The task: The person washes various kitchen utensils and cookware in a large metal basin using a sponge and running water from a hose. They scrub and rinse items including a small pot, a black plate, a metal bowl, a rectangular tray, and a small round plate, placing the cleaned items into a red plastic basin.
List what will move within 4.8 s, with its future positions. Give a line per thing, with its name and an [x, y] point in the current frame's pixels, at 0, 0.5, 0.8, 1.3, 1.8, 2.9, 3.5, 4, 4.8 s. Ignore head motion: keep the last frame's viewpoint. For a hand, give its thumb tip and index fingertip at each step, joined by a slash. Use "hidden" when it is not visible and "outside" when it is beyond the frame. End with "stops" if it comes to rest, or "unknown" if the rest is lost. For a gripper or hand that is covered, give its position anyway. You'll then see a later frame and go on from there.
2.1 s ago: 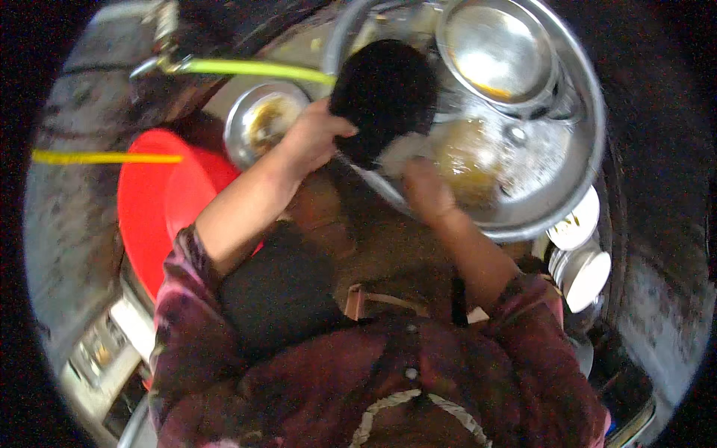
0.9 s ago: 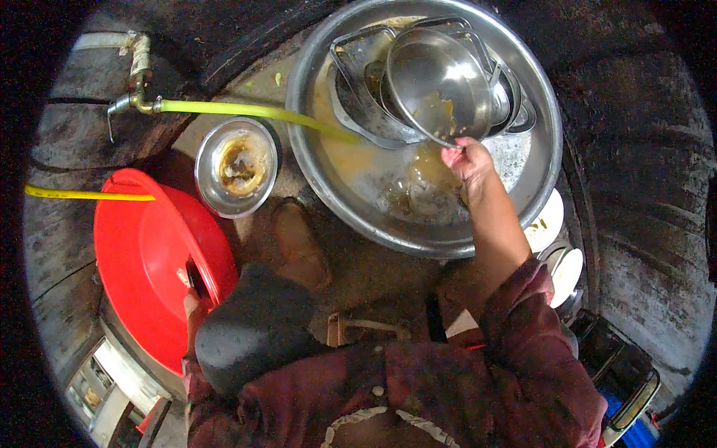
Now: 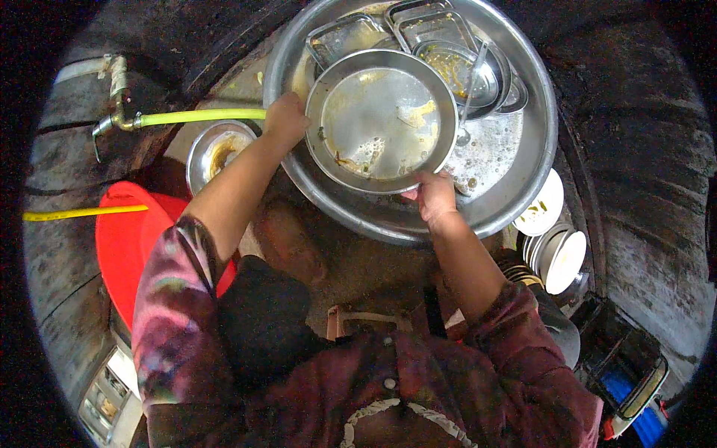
grey dishcloth: [405, 184] [405, 184] [405, 184] [419, 198] [343, 113] [420, 148] [371, 134] [405, 122] [418, 132]
round steel pan: [381, 121] [395, 105] [402, 66] [345, 75] [373, 124] [375, 124] [364, 123] [376, 128] [382, 130]
left hand: [306, 116]/[300, 112] [316, 107]/[311, 108] [353, 89]/[352, 92] [288, 108]/[294, 102] [315, 155]/[323, 143] [299, 147]/[303, 114] [311, 156]/[315, 126] [325, 160]/[324, 129] [304, 154]/[309, 117]
right hand: [417, 173]/[415, 162] [434, 155]/[433, 149] [445, 110]/[441, 109] [422, 195]/[424, 192] [348, 146]/[343, 122] [419, 183]/[418, 173] [383, 155]/[379, 141] [414, 114]/[420, 108] [412, 164]/[417, 157]

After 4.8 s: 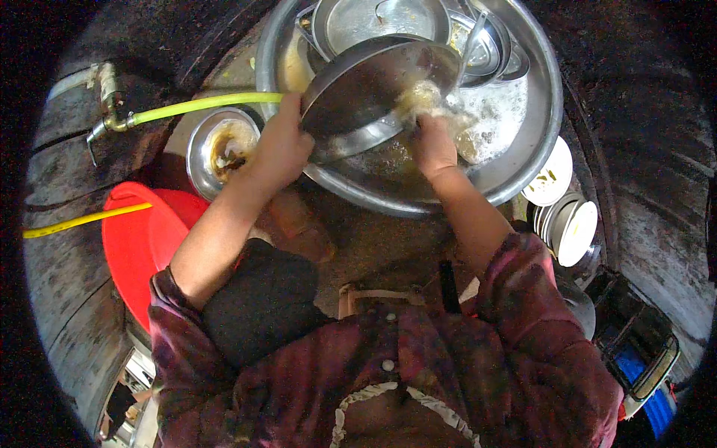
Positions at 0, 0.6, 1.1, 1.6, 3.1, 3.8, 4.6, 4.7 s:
grey dishcloth: [421, 103] [416, 160] [401, 167] [330, 102] hidden [402, 140] [371, 99] [349, 123]
round steel pan: [379, 97] [393, 106] [334, 69] [361, 86] [389, 95] [319, 75] [328, 81] [328, 87]
left hand: [302, 130]/[305, 93] [332, 112]/[323, 82] [266, 103]/[270, 92] [301, 121]/[308, 111] [322, 155]/[337, 124] [253, 86]/[274, 72] [264, 82]/[281, 68] [264, 84]/[282, 68]
right hand: [416, 136]/[421, 129] [448, 73]/[442, 58] [406, 158]/[407, 148] [344, 130]/[337, 108] [468, 83]/[452, 86] [410, 134]/[404, 118] [375, 119]/[373, 94] [359, 144]/[352, 121]

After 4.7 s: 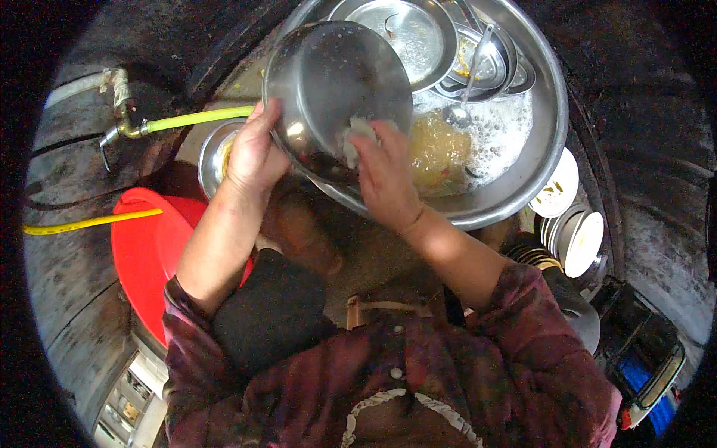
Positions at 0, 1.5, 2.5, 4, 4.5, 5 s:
grey dishcloth: [358, 139] [455, 79] [406, 171] hidden [411, 159] [376, 152]
round steel pan: [337, 103] [369, 108] [140, 193] [171, 246] stops
round steel pan: [403, 38] [403, 38] [403, 38] [335, 139] [324, 118] [376, 141]
left hand: [275, 101]/[292, 84] [307, 138]/[329, 101] [97, 254]/[98, 212] [283, 165]/[295, 156] [292, 154]/[282, 124] [326, 167]/[320, 125]
right hand: [368, 159]/[361, 137] [443, 45]/[432, 50] [417, 149]/[417, 125] [382, 159]/[385, 142] [422, 160]/[418, 149] [366, 106]/[360, 95]

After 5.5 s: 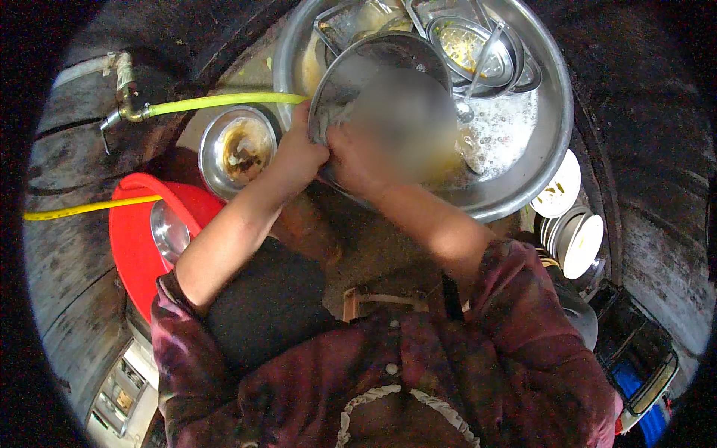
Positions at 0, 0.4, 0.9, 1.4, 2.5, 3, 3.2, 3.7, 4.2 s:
grey dishcloth: [334, 132] [357, 126] [385, 120] [411, 115] [433, 164] [411, 134] [346, 96] [392, 113] [379, 31]
round steel pan: [379, 110] [374, 97] [356, 101] [382, 104] [397, 103] [331, 89] [346, 93] [335, 95] [371, 122]
left hand: [321, 147]/[315, 102] [311, 131]/[304, 86] [311, 136]/[303, 98] [317, 136]/[315, 91] [349, 134]/[353, 130] [272, 91]/[285, 79] [288, 89]/[305, 77] [270, 87]/[289, 75] [329, 146]/[348, 124]
right hand: [338, 155]/[342, 137] [434, 149]/[435, 141] [388, 136]/[384, 126] [408, 118]/[407, 109] [447, 113]/[432, 112] [417, 146]/[411, 130] [352, 122]/[353, 91] [392, 132]/[397, 110] [397, 36]/[398, 27]

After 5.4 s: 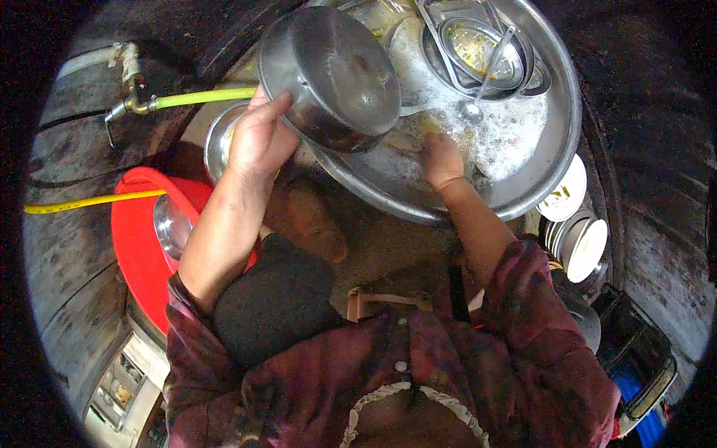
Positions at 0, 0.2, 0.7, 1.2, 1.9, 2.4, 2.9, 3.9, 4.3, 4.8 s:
grey dishcloth: [428, 151] [432, 178] [337, 118] [454, 95] [429, 170] [429, 170] [429, 170] [432, 163] [339, 88] [391, 114]
round steel pan: [328, 80] [339, 83] [354, 77] [374, 102] [116, 247] [193, 312] [209, 294] hidden hidden hidden
steel pan with dark center spot: hidden hidden hidden hidden [454, 105] [478, 98] [413, 91] [334, 90] [384, 111] [381, 97]
left hand: [284, 93]/[290, 65] [295, 113]/[301, 69] [330, 122]/[343, 70] [306, 143]/[332, 90] [109, 333]/[97, 306] [188, 322]/[186, 319] [171, 258]/[180, 249] [301, 125]/[291, 94] [337, 142]/[334, 102] [325, 133]/[321, 92]
right hand: [421, 154]/[422, 143] [428, 167]/[430, 159] [353, 126]/[353, 108] [461, 85]/[461, 88] [470, 135]/[473, 132] [510, 93]/[511, 100] [453, 103]/[446, 97] [441, 161]/[441, 156] [349, 113]/[344, 93] [398, 126]/[393, 118]

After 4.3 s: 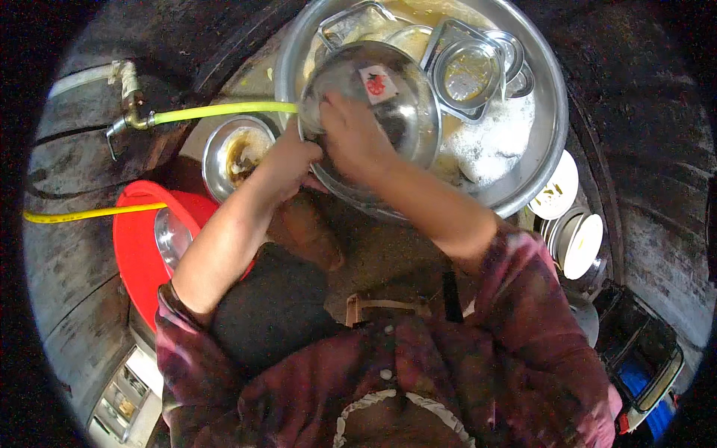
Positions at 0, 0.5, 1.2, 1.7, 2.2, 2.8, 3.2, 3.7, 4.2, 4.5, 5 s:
grey dishcloth: [325, 101] [378, 123] [431, 166] [376, 136] [373, 120] [342, 135] [418, 162] [415, 168] [413, 174] [417, 146] [342, 107]
steel pan with dark center spot: [369, 121] [365, 108] [352, 106] [349, 115] [375, 140] [365, 113] [353, 107] [394, 126] [331, 99] [327, 106] [363, 113]
left hand: [325, 152]/[321, 115] [313, 145]/[309, 106] [299, 140]/[297, 106] [313, 137]/[313, 115] [320, 160]/[325, 122] [316, 124]/[313, 109] [302, 128]/[296, 102] [334, 173]/[353, 140] [275, 107]/[291, 91] [272, 110]/[288, 96] [309, 114]/[327, 101]
right hand: [335, 124]/[330, 106] [385, 135]/[380, 127] [430, 171]/[431, 165] [384, 135]/[377, 117] [375, 74]/[372, 62] [332, 162]/[326, 141] [425, 153]/[431, 146] [460, 115]/[449, 117] [426, 171]/[429, 163] [420, 150]/[414, 137] [325, 111]/[327, 84]

